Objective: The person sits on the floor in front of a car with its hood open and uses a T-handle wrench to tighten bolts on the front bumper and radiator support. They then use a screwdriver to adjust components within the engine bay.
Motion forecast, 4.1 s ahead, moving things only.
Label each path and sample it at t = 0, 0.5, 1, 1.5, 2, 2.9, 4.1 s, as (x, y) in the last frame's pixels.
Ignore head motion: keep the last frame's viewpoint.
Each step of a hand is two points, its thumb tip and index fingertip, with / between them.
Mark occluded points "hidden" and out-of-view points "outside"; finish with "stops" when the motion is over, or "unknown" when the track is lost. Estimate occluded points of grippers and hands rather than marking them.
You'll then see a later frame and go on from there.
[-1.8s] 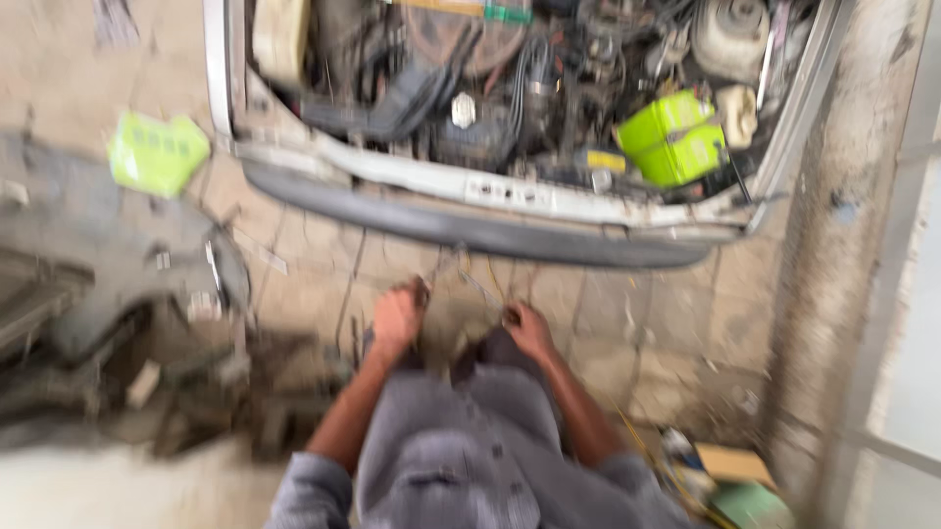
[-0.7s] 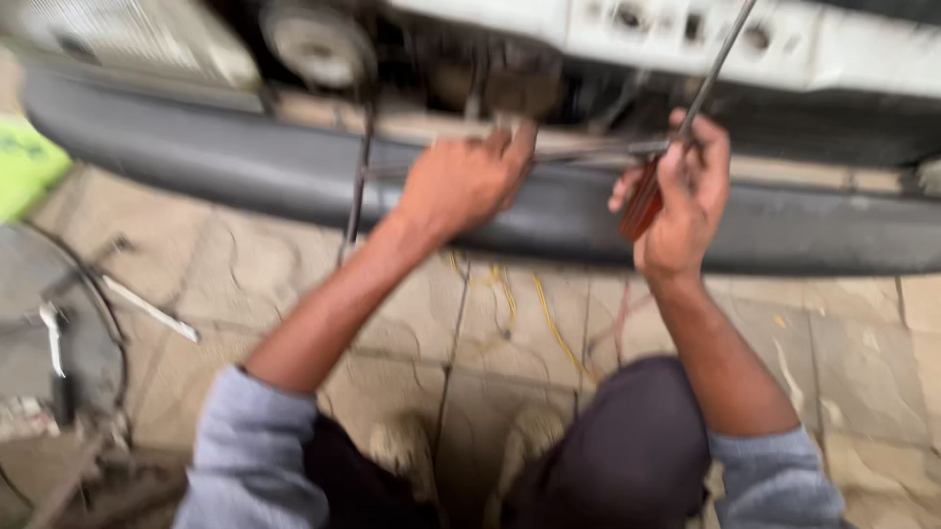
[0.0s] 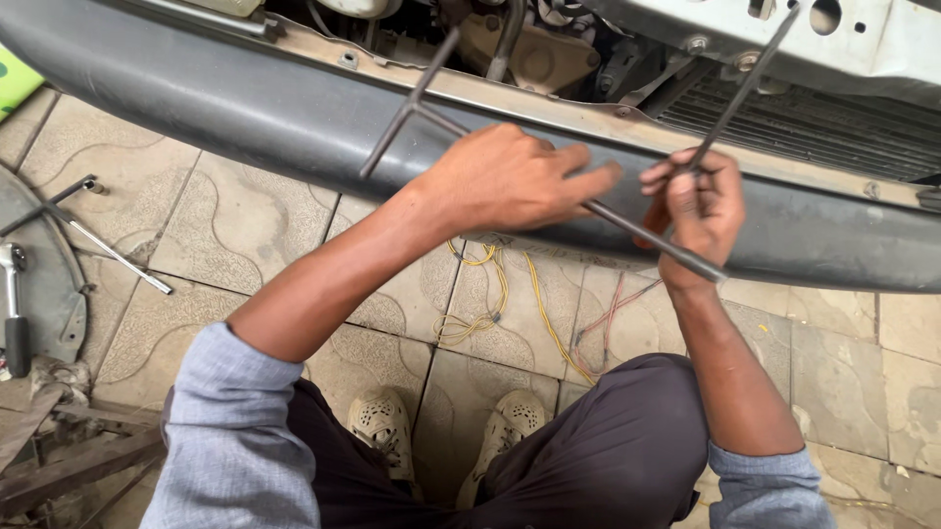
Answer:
dark steel T-handle wrench: (544, 179) (454, 116) (550, 173) (576, 191) (565, 209) (605, 249) (625, 235)
red-handled screwdriver: (700, 154) (522, 334) (449, 325) (451, 357) stops
left hand: (592, 219)/(604, 168) (482, 2)/(500, 89) (563, 80)/(582, 85) (598, 130)/(624, 109) (602, 148)/(610, 128) (634, 169)/(655, 156) (652, 157)/(664, 123)
right hand: (676, 173)/(676, 165) (511, 349)/(512, 330) (460, 332)/(453, 324) (446, 334)/(448, 325) (549, 257)/(535, 235) (591, 364)/(563, 349) (590, 342)/(621, 294)

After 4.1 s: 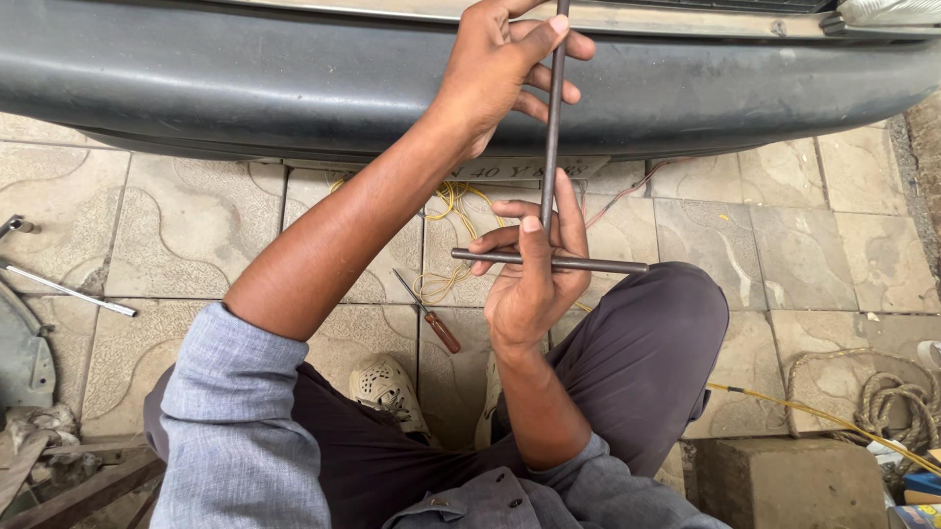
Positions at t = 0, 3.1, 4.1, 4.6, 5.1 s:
dark steel T-handle wrench: (554, 125) (401, 278) stops
chrome T-handle wrench with black grip: (47, 282) (47, 282) (11, 237) (25, 151) (498, 71)
left hand: (558, 22)/outside (75, 274)/(77, 287) outside outside outside
right hand: (535, 222)/(557, 172) (447, 268)/(452, 256) (406, 262)/(406, 256) (275, 247)/(259, 204) (509, 173)/(470, 143)

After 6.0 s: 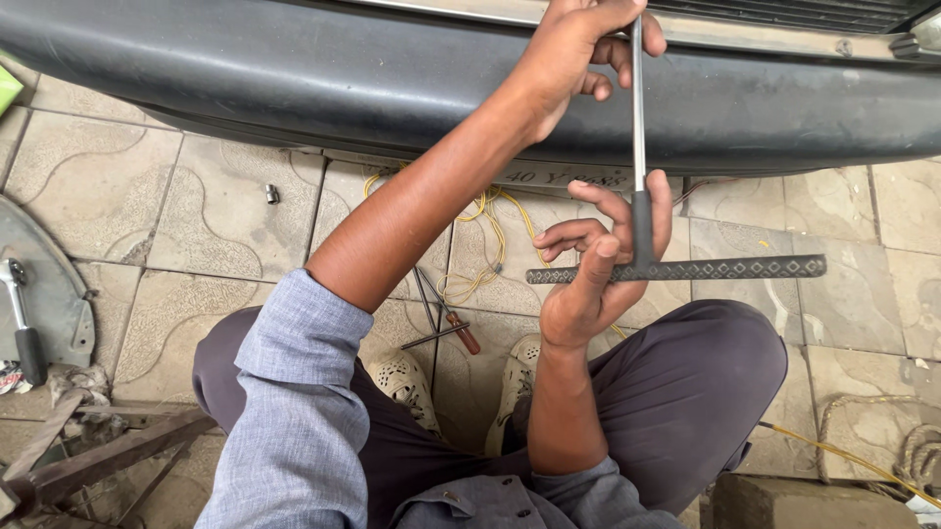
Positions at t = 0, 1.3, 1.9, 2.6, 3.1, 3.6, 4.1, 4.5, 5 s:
chrome T-handle wrench with black grip: (640, 135) (648, 96) (655, 121) (651, 142) (665, 140) (673, 131) (639, 99) (646, 100) (610, 78)
left hand: outside/(639, 23) outside (794, 196)/(706, 263) (780, 212)/(720, 221) (764, 213)/(690, 244) (527, 201)/(569, 239) (626, 0)/outside (625, 15)/outside outside
right hand: (617, 244)/(654, 182) (637, 195)/(659, 147) (604, 198)/(620, 169) (571, 193)/(584, 191) (583, 193)/(596, 179) (692, 169)/(699, 174) (614, 260)/(673, 226) (590, 254)/(648, 195) (668, 281)/(830, 290)

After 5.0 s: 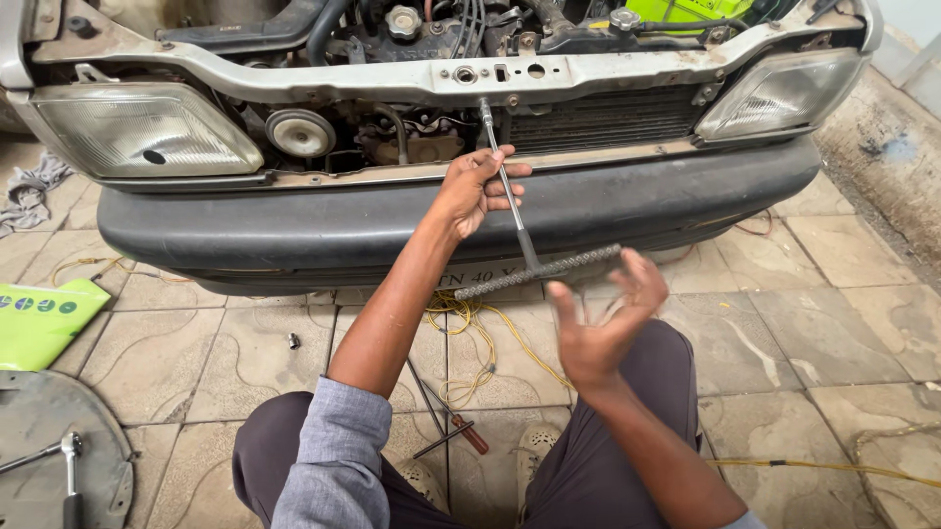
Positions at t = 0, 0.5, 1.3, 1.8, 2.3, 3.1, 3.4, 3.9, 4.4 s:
chrome T-handle wrench with black grip: (509, 191) (510, 190) (514, 192) (518, 198) (511, 197) (546, 208) (543, 206) (547, 202) (552, 200)
left hand: (498, 149)/(512, 149) (509, 158)/(515, 152) (509, 155)/(518, 142) (513, 158)/(518, 145) (515, 162)/(518, 149) (544, 186)/(539, 157) (544, 180)/(541, 155) (550, 179)/(546, 155) (549, 171)/(544, 153)
right hand: (555, 285)/(635, 257) (529, 284)/(530, 230) (547, 265)/(504, 266) (526, 272)/(534, 240) (518, 296)/(520, 250) (550, 299)/(542, 277) (549, 299)/(540, 275) (562, 267)/(548, 252) (553, 253)/(548, 249)

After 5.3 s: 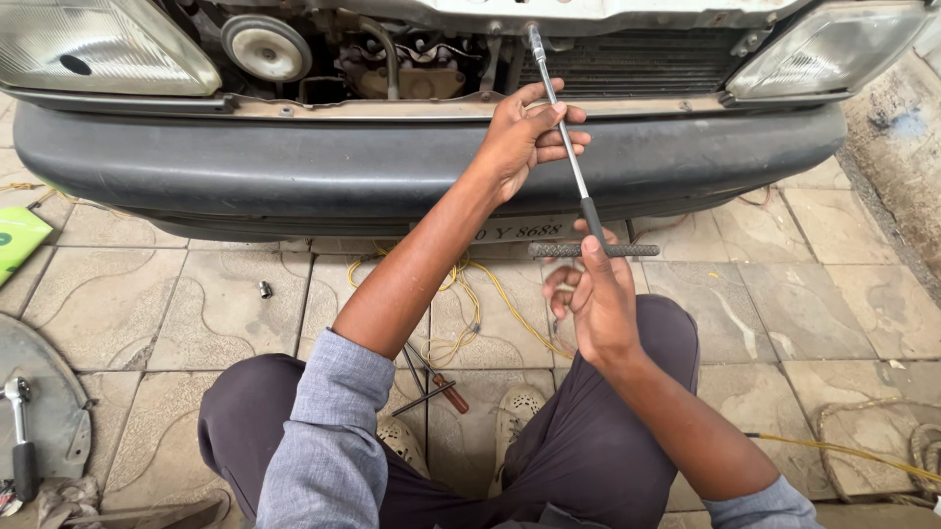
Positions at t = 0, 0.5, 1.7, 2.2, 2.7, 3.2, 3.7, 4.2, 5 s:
chrome T-handle wrench with black grip: (568, 147) (571, 149) (558, 156) (567, 151) (582, 152) (608, 172) (789, 176) (803, 160) (787, 148)
left hand: (559, 103)/(560, 84) (564, 110)/(565, 96) (562, 109)/(567, 99) (558, 106)/(572, 100) (577, 124)/(580, 114) (612, 148)/(619, 124) (625, 188)/(634, 178) (610, 208)/(620, 202) (607, 212)/(616, 207)
right hand: (595, 240)/(576, 227) (597, 235)/(584, 202) (584, 217)/(580, 182) (574, 268)/(600, 226) (621, 261)/(601, 225) (600, 257)/(624, 222) (814, 224)/(810, 208) (822, 199)/(815, 186) (816, 201)/(803, 188)

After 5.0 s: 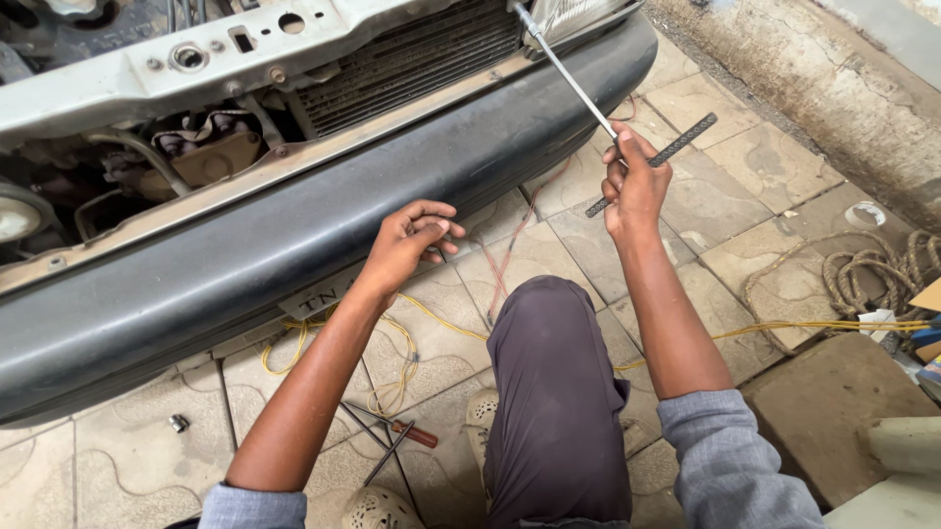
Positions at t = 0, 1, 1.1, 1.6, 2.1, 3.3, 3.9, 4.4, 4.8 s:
chrome T-handle wrench with black grip: (582, 94) (563, 74) (569, 85) (579, 83) (584, 86) (574, 99) (607, 87) (586, 79) (581, 81)
left hand: (443, 224)/(453, 213) (625, 124)/(613, 72) (684, 103)/(666, 60) (624, 169)/(597, 162) (606, 207)/(588, 202) (589, 213)/(570, 183) (579, 229)/(579, 225) (581, 237)/(580, 232) (579, 238)/(580, 234)
right hand: (626, 134)/(613, 125) (616, 129)/(613, 122) (613, 136)/(621, 120) (640, 161)/(727, 120) (618, 153)/(629, 133) (609, 163)/(590, 151) (648, 134)/(629, 142) (644, 121)/(624, 130) (641, 120)/(623, 127)

